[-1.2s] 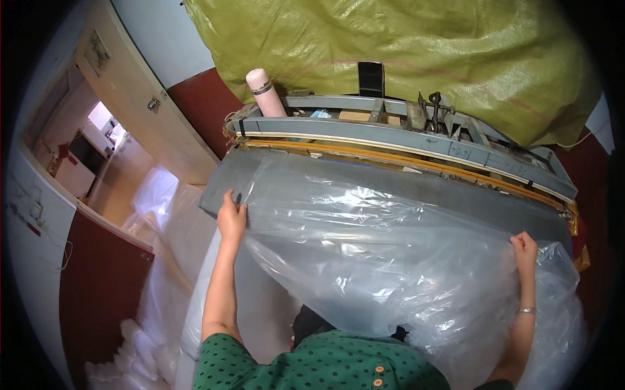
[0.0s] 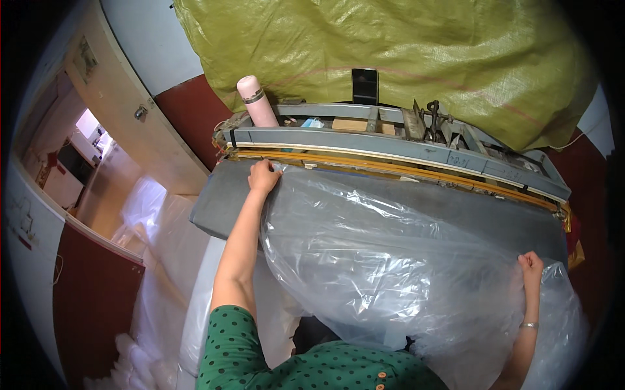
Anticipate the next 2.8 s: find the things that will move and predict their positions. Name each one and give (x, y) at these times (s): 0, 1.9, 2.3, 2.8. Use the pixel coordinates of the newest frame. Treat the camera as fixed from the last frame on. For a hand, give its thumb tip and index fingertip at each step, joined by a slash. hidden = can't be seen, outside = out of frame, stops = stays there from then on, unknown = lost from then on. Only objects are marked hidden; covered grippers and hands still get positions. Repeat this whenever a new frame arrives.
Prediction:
large clear plastic bag: (391, 268) (408, 290) (416, 292) (362, 300)
left hand: (280, 173)/(272, 168) (328, 201)/(316, 190) (344, 195)/(340, 196) (283, 256)/(274, 253)
right hand: (522, 257)/(525, 263) (519, 309)/(516, 310) (543, 280)/(543, 285) (315, 204)/(295, 161)

